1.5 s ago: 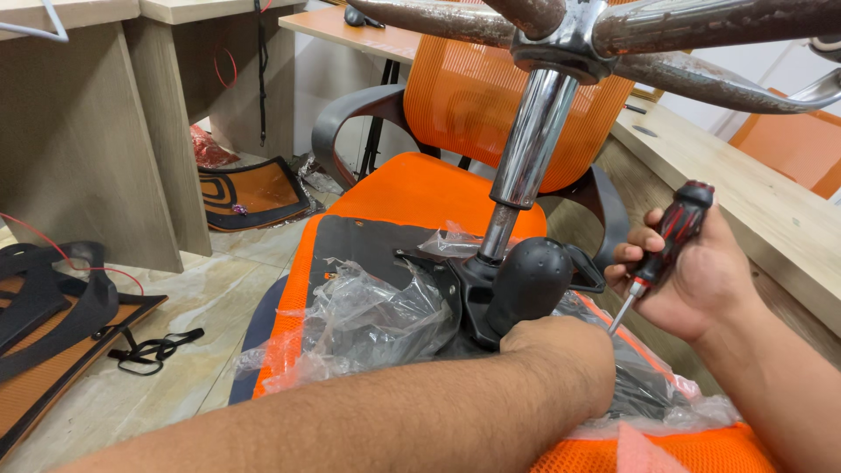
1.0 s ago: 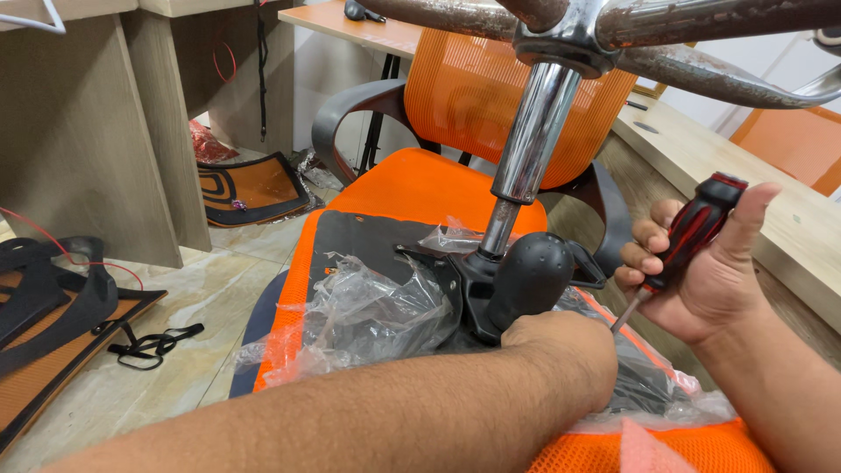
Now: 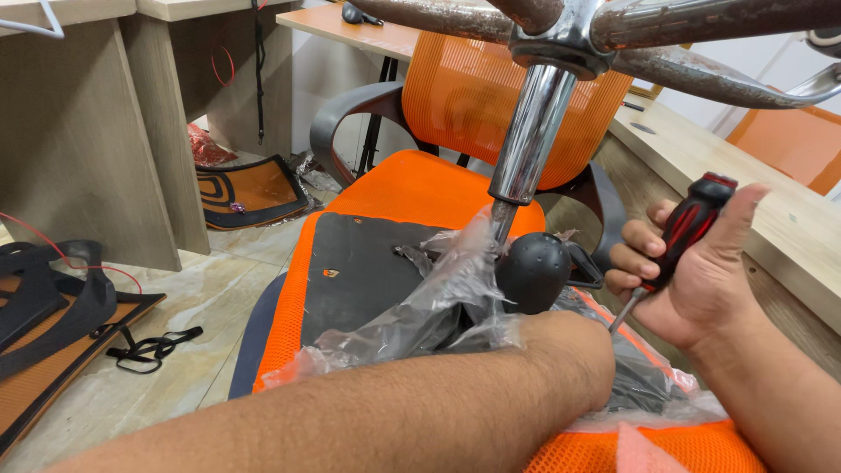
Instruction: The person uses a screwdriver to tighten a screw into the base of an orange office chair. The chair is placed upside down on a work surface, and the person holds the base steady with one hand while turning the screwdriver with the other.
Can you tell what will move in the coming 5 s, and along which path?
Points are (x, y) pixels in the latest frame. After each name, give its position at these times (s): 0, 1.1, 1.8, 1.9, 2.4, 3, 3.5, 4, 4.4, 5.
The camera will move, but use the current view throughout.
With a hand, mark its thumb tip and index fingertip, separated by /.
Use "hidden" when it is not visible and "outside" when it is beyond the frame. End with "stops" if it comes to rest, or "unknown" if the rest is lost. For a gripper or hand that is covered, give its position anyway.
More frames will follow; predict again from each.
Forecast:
black and red screwdriver: (678, 240) (668, 236) (663, 231) (665, 230) (679, 239) (679, 236) (673, 234) (665, 235) stops
right hand: (773, 192)/(672, 232) (626, 234)/(659, 201) (643, 233)/(644, 217) (656, 240)/(648, 212) (673, 246)/(662, 213) (672, 247)/(658, 227) (666, 254)/(650, 230) (674, 255)/(645, 231) (664, 249)/(641, 238) (651, 267)/(635, 250)

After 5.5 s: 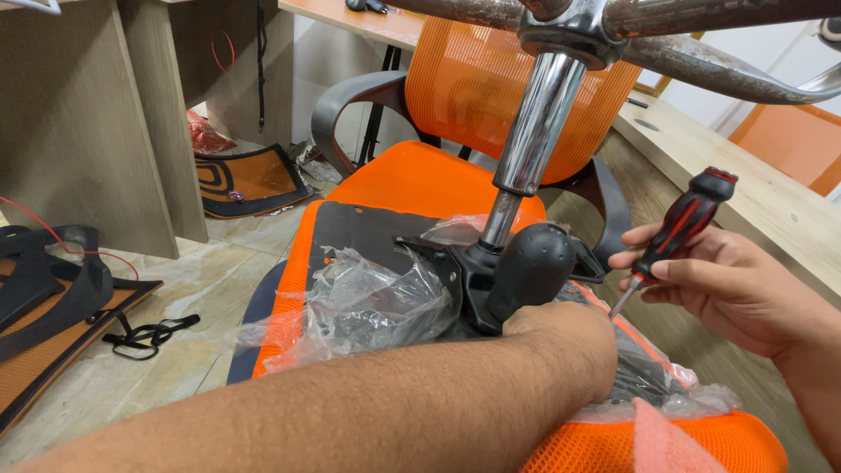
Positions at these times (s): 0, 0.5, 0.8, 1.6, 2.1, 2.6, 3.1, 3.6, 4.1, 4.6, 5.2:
black and red screwdriver: (675, 231) (682, 236) (677, 239) (690, 245) (682, 244) (669, 238) (669, 237) (675, 239) (662, 235) (673, 238) (661, 234)
right hand: (664, 264)/(639, 245) (665, 266)/(645, 250) (656, 254)/(640, 248) (647, 251)/(645, 268) (646, 257)/(642, 260) (634, 257)/(631, 259) (639, 254)/(632, 253) (634, 252)/(629, 256) (628, 257)/(632, 270) (636, 253)/(647, 259) (659, 234)/(645, 235)

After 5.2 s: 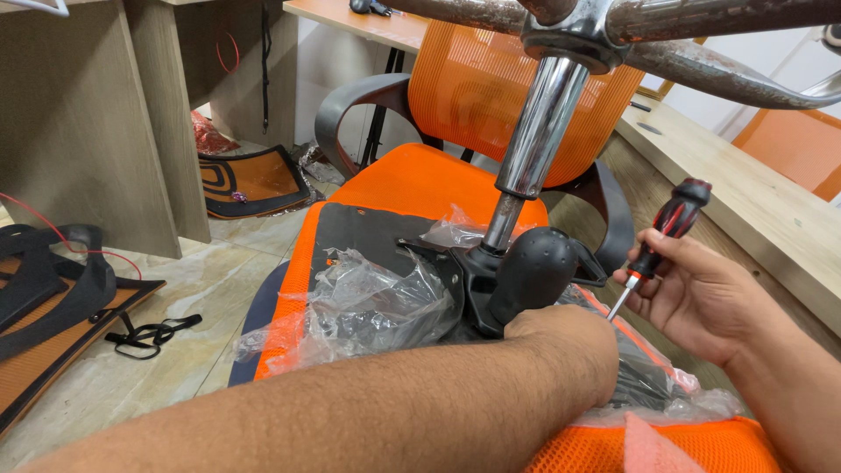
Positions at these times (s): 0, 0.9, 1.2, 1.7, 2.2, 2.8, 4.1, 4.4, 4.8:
right hand: (660, 238)/(646, 239) (689, 231)/(646, 242) (693, 219)/(640, 235) (688, 207)/(638, 241) (697, 207)/(651, 253) (679, 215)/(633, 241) (689, 214)/(638, 246) (680, 226)/(635, 249) (712, 220)/(649, 253)

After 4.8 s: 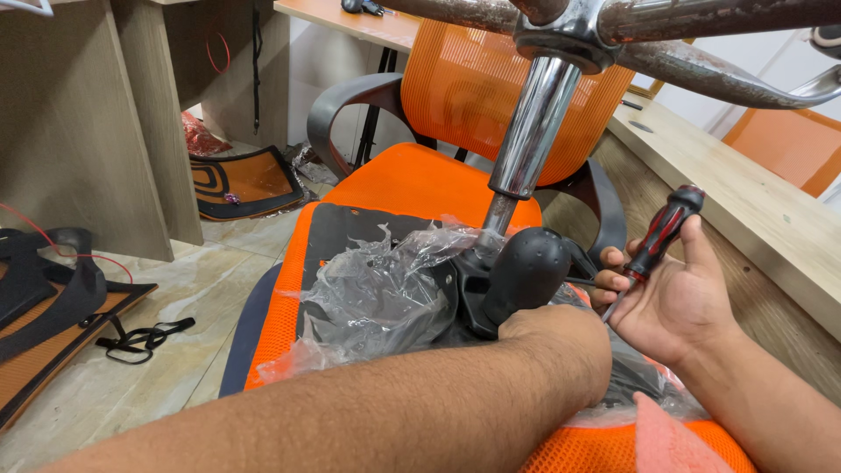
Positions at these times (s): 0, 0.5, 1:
right hand: (701, 218)/(640, 251) (670, 215)/(634, 243) (674, 223)/(628, 246)

